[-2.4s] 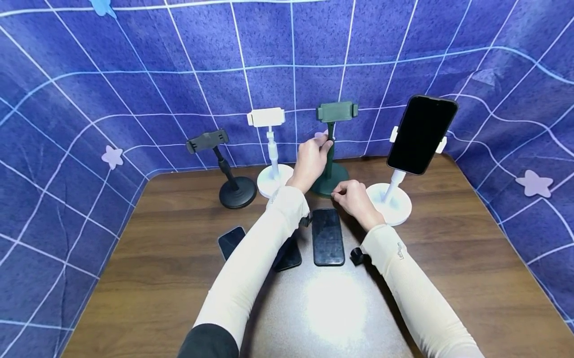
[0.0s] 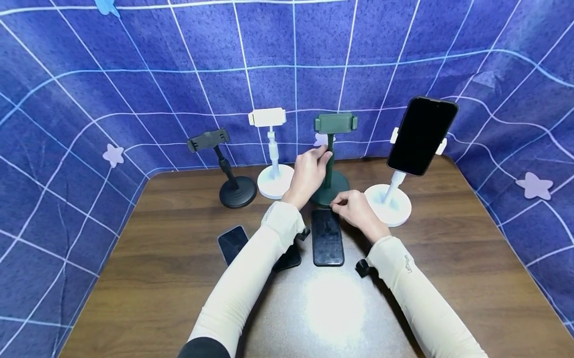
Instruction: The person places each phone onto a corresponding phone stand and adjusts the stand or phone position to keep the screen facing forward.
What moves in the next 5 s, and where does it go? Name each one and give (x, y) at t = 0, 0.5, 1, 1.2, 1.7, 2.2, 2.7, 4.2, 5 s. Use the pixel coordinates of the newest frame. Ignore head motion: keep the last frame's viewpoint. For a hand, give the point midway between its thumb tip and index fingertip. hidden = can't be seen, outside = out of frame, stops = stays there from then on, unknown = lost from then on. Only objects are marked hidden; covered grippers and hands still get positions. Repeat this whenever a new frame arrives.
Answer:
left hand: (325, 150) (323, 150) (323, 151) (324, 152) (324, 153) (321, 167) (317, 206) (303, 253) (306, 255)
right hand: (326, 206) (326, 209) (326, 209) (326, 210) (326, 212) (326, 211) (331, 214) stops

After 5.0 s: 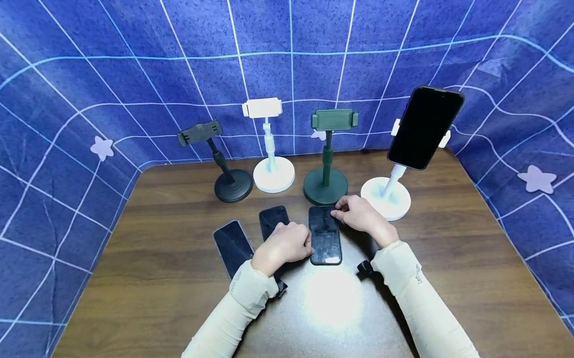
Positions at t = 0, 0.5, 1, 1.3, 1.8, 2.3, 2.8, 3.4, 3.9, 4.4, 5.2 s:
black smartphone: (325, 236) (325, 236) (325, 236) (325, 236) (325, 236) (325, 235) (323, 234) (327, 216) (328, 205) (324, 200) (317, 171)
left hand: (303, 251) (300, 248) (294, 243) (297, 249) (306, 263) (307, 263) (307, 264) (311, 235) (310, 222) (306, 217) (298, 197)
right hand: (328, 212) (328, 211) (328, 212) (328, 211) (328, 212) (328, 211) (322, 207) (330, 191) (333, 182) (330, 182) (321, 203)

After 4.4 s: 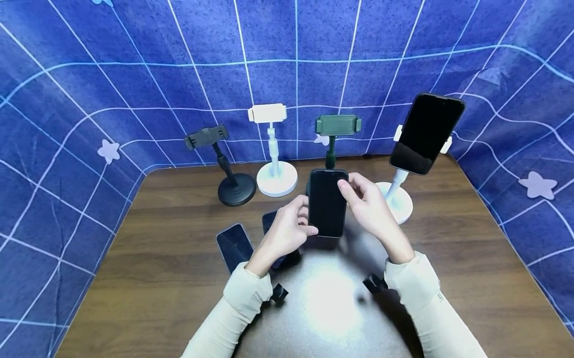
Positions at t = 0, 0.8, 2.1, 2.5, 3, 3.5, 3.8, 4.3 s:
black smartphone: (327, 203) (321, 174) (345, 129) (346, 122) (345, 118) stops
left hand: (309, 220) (302, 200) (316, 163) (305, 144) (320, 118) (327, 116) stops
right hand: (334, 185) (324, 206) (342, 164) (342, 155) (342, 151) (340, 151) (355, 138) (350, 123)

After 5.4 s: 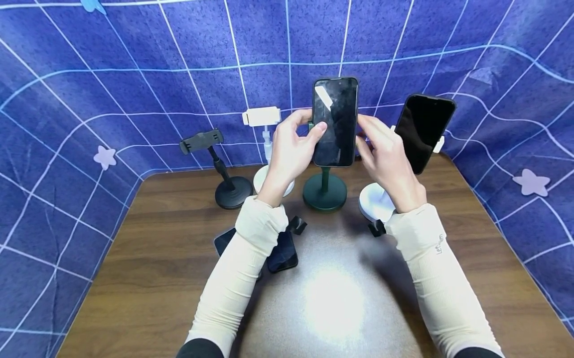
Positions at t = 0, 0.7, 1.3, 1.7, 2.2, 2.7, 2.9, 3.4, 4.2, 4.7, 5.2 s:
left hand: (317, 118) (316, 118) (316, 118) (315, 115) (311, 120) (310, 121) (309, 122) (309, 122) (312, 120) (312, 119) (311, 131)

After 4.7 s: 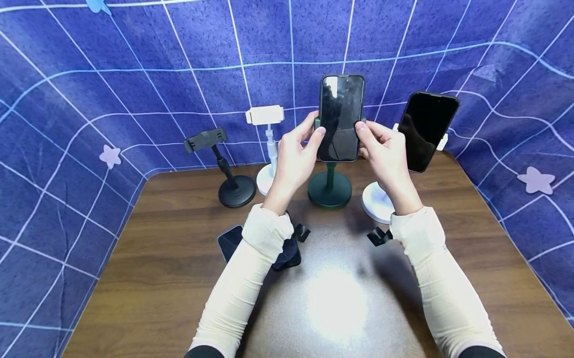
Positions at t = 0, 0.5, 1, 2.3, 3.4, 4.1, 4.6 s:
left hand: (315, 118) (315, 130) (317, 143) (281, 173) (263, 147) (264, 143) (265, 148)
right hand: (348, 127) (350, 133) (347, 152) (306, 193) (277, 191) (280, 197) (281, 197)

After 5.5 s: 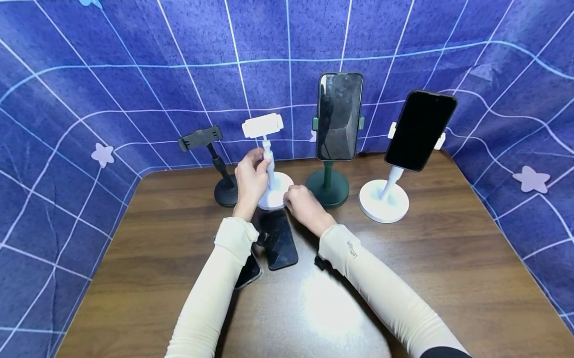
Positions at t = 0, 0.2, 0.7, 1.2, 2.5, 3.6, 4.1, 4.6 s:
left hand: (260, 155) (261, 155) (261, 157) (262, 160) (264, 190) (264, 219) (262, 220) (260, 214)
right hand: (280, 203) (280, 203) (280, 206) (280, 208) (277, 222) (284, 262) (282, 261) (283, 256)

